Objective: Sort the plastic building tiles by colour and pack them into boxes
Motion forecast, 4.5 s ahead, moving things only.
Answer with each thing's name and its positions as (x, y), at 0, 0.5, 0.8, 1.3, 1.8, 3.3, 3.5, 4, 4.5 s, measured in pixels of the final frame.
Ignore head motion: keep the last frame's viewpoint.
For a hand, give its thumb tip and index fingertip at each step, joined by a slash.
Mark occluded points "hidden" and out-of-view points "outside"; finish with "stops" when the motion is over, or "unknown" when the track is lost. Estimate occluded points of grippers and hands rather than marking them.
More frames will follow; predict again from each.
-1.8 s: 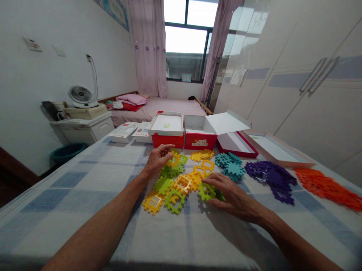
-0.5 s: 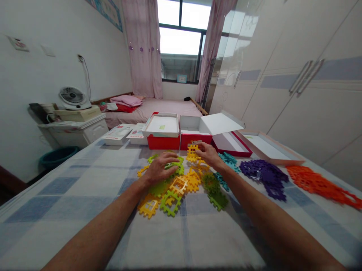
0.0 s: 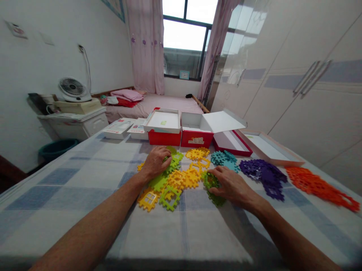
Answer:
small bunch of green tiles: (213, 187) (215, 193) (214, 189) (217, 185) (208, 178) hidden hidden hidden hidden
bunch of yellow tiles: (191, 178) (191, 178) (191, 178) (191, 178) (191, 178) (187, 180) (192, 178) (194, 153) (197, 157)
left hand: (171, 158)/(173, 160) (159, 146)/(161, 149) (160, 148)/(163, 151) (160, 148)/(162, 151) (160, 148)/(162, 151) (157, 145)/(161, 152) stops
right hand: (211, 188)/(208, 175) (180, 160)/(182, 147) (210, 178)/(210, 167) (220, 196)/(218, 181) (210, 183)/(208, 174) (189, 186)/(180, 176) (193, 184)/(185, 173) (194, 152)/(193, 142) (173, 190)/(179, 176)

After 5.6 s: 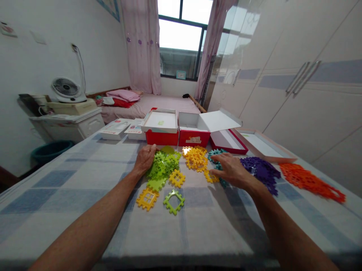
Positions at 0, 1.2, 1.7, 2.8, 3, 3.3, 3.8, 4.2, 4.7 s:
yellow window tile: (147, 199) (147, 199) (147, 199) (195, 143) (196, 146) stops
pile of green tiles: (163, 166) (163, 166) (163, 166) (163, 166) (163, 166) (163, 166) (163, 166) (163, 166) (162, 157)
small yellow piece: hidden hidden hidden (142, 165) (142, 165) (139, 169) (158, 159) (181, 151) hidden
left hand: (155, 144)/(159, 152) (153, 143)/(159, 150) (148, 140)/(155, 148) (137, 139)/(146, 146) (132, 138)/(143, 144) (130, 137)/(141, 142) (132, 137)/(144, 143) (142, 139)/(151, 145) (187, 176)/(186, 176)
right hand: (211, 169)/(210, 159) (183, 175)/(180, 171) (159, 190)/(156, 183) (191, 141)/(191, 136) (157, 160)/(155, 157) (136, 176)/(141, 167) (160, 161)/(158, 160) (182, 146)/(180, 145) (216, 186)/(210, 183)

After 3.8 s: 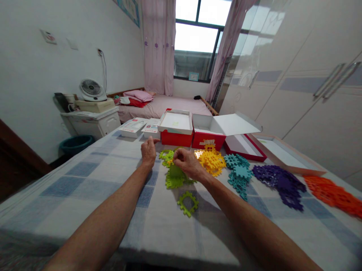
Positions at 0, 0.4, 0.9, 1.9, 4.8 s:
pile of green tiles: (175, 173) (175, 173) (181, 158) (176, 177) (190, 162)
small yellow piece: (174, 160) (197, 153) hidden hidden hidden
bunch of orange tiles: (321, 187) (321, 187) (321, 187) (321, 187) (304, 155)
left hand: (150, 136)/(159, 142) (159, 139)/(166, 144) (202, 179)/(202, 178) (190, 160)/(187, 159) (238, 204)/(243, 209)
right hand: (175, 161)/(173, 160) (198, 148)/(195, 147) (234, 192)/(226, 188) (239, 207)/(232, 206) (309, 143)/(316, 148)

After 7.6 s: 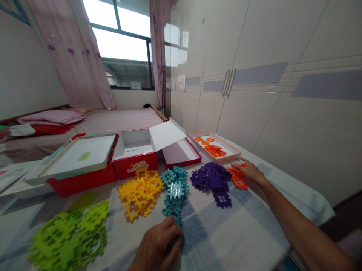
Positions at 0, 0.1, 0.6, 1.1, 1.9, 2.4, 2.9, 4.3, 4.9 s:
small orange tile: (242, 165) (240, 166) (252, 162) (228, 151) hidden hidden hidden hidden hidden
small bunch of orange tiles: (238, 178) (238, 178) (238, 178) (238, 178) (238, 180) (243, 182) (247, 185) (224, 140) hidden
right hand: (232, 164)/(238, 161) (233, 165)/(238, 161) (244, 163)/(246, 159) (228, 145)/(233, 144) (236, 183)/(234, 169) (248, 180)/(245, 174) (256, 186)/(249, 178) (221, 145)/(227, 139) (190, 143)/(189, 134)

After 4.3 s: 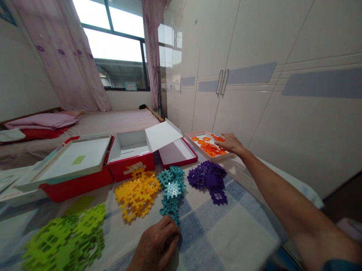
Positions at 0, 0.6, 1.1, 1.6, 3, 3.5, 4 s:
magenta box lid: (177, 153) (177, 153) (174, 154) (181, 142) (212, 141) stops
right hand: (216, 143)/(222, 138) (186, 143)/(185, 134) (185, 160)/(184, 161) (196, 146)/(193, 145) (224, 145)/(222, 148) unknown

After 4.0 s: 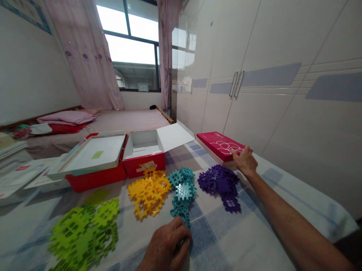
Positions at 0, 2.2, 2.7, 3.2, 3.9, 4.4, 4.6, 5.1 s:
magenta box lid: (222, 145) (242, 149) stops
red shoebox with hinged lid: (144, 154) (196, 148) (200, 149) stops
bunch of purple tiles: (223, 178) (223, 178) (223, 178) (223, 178) (225, 185) (234, 185) (235, 185) (245, 175)
right hand: (231, 149)/(240, 147) (219, 137)/(217, 138) (224, 138)/(225, 139) (239, 149)/(242, 145) (213, 171)/(219, 167) (217, 170)/(216, 161) (218, 171)/(216, 163) (233, 158)/(233, 154)

